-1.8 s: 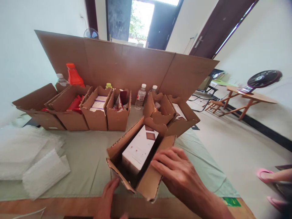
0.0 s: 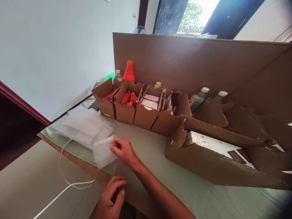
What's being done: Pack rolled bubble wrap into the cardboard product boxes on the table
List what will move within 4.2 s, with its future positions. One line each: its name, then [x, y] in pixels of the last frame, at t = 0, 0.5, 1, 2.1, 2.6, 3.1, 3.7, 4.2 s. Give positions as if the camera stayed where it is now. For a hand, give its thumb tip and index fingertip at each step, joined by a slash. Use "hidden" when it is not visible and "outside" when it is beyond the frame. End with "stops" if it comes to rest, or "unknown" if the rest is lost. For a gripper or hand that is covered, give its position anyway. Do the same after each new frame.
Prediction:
bubble wrap strip: [105, 151] [149, 181] [150, 178] [150, 176] [150, 177] [146, 181] [145, 172] [145, 170]
left hand: [121, 188]/[126, 184] [129, 177]/[122, 160] [131, 157]/[127, 147] [140, 174]/[142, 159] [129, 157]/[133, 156] [137, 171]/[146, 159] [131, 201]/[141, 200] [135, 187]/[138, 173]
right hand: [112, 148]/[111, 147] [141, 210]/[142, 193] [181, 211]/[176, 207] [167, 206]/[163, 189] [165, 188]/[166, 188] unknown

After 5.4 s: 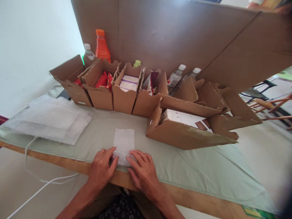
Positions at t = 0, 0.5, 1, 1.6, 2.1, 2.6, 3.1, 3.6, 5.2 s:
cardboard bin with white carton: [188, 125] [188, 125] [188, 125] [188, 125] [188, 125] [191, 128] [192, 128] [193, 127] [166, 144]
bubble wrap strip: [124, 148] [126, 156] [126, 153] [148, 179] [215, 109] [167, 114] [163, 120] stops
left hand: [116, 156]/[116, 149] [116, 157]/[119, 153] [116, 161]/[116, 153] [138, 185]/[144, 158] [166, 130]/[172, 123] [164, 131]/[169, 129] [161, 131]/[163, 119] [161, 134]/[153, 117] [145, 184]/[135, 155]
right hand: [133, 165]/[127, 159] [137, 163]/[134, 156] [133, 157]/[129, 154] [152, 188]/[147, 181] [228, 105]/[230, 95] [169, 111]/[164, 106] [164, 114]/[162, 115] [269, 147]/[266, 142] [196, 143]/[191, 125]

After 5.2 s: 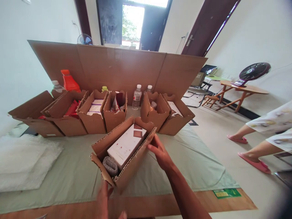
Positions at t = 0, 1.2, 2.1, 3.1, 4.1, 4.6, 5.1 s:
cardboard bin with white carton: [125, 152] [137, 130] [137, 105] stops
cardboard bin with red and white pouch: [115, 111] [115, 111] [115, 111] [115, 111] [144, 169] [131, 172] [136, 152]
left hand: [119, 201]/[107, 173] [145, 176]/[140, 151] [135, 136]/[132, 124] [126, 157]/[127, 148] [110, 211]/[113, 178] [95, 160]/[99, 155] [121, 183]/[115, 162]
right hand: [149, 143]/[146, 129] [150, 132]/[142, 131] [159, 120]/[161, 110] [124, 115]/[122, 110] [180, 193]/[168, 187] unknown

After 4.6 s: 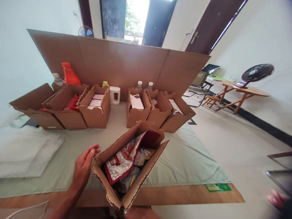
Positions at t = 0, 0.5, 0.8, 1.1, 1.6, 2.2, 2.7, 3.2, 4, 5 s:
cardboard bin with red and white pouch: [129, 164] [135, 146] [148, 130] [151, 126] [148, 126] stops
bubble wrap strip: [22, 145] [22, 145] [22, 145] [22, 145] [22, 145] [22, 142] [36, 134] [115, 158] [133, 163] [115, 166]
left hand: [95, 151]/[98, 148] [119, 173]/[114, 154] [127, 144]/[126, 133] [126, 142]/[124, 130] [91, 177]/[96, 167] [59, 167]/[61, 157] [26, 154]/[33, 152] [64, 158]/[67, 152] [102, 160]/[97, 156] [104, 207]/[116, 194]

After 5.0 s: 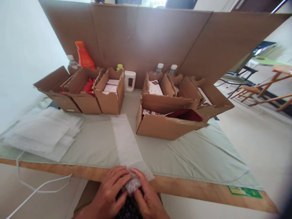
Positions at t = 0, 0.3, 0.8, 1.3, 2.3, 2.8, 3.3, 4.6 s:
bubble wrap strip: [129, 153] [125, 149] [125, 149] [123, 149] [123, 148] [123, 154] [126, 149] [213, 106]
left hand: [121, 189]/[132, 180] [118, 178]/[123, 178] [116, 170]/[120, 161] [119, 176]/[120, 164] [117, 161]/[120, 156] [118, 164]/[121, 157] [113, 161]/[112, 151] [160, 124]/[167, 118]
right hand: [136, 189]/[130, 169] [145, 180]/[145, 165] [141, 168]/[140, 158] [138, 177]/[127, 173] [133, 165]/[129, 158] [130, 164]/[126, 158] [129, 156]/[127, 149] [229, 116]/[221, 110]

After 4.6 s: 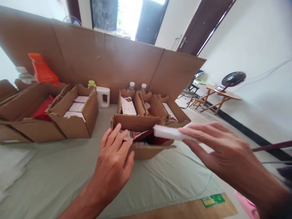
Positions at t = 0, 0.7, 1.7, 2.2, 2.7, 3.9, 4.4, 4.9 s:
cardboard bin with red and white pouch: [141, 137] [140, 139] [139, 138] [139, 139] [125, 152] [86, 162] [90, 150] [103, 124]
bubble wrap strip: [171, 133] [144, 134] [145, 141] [88, 156] stops
left hand: [129, 152]/[135, 144] [128, 158]/[135, 154] [127, 156]/[134, 151] [124, 151]/[110, 133] [102, 171]/[91, 149] unknown
right hand: [185, 140]/[179, 135] [158, 139]/[155, 141] [154, 140]/[152, 142] [164, 152]/[163, 139] [146, 171]/[147, 156] [115, 153]/[114, 130] [115, 130]/[114, 119] [123, 138]/[117, 134]

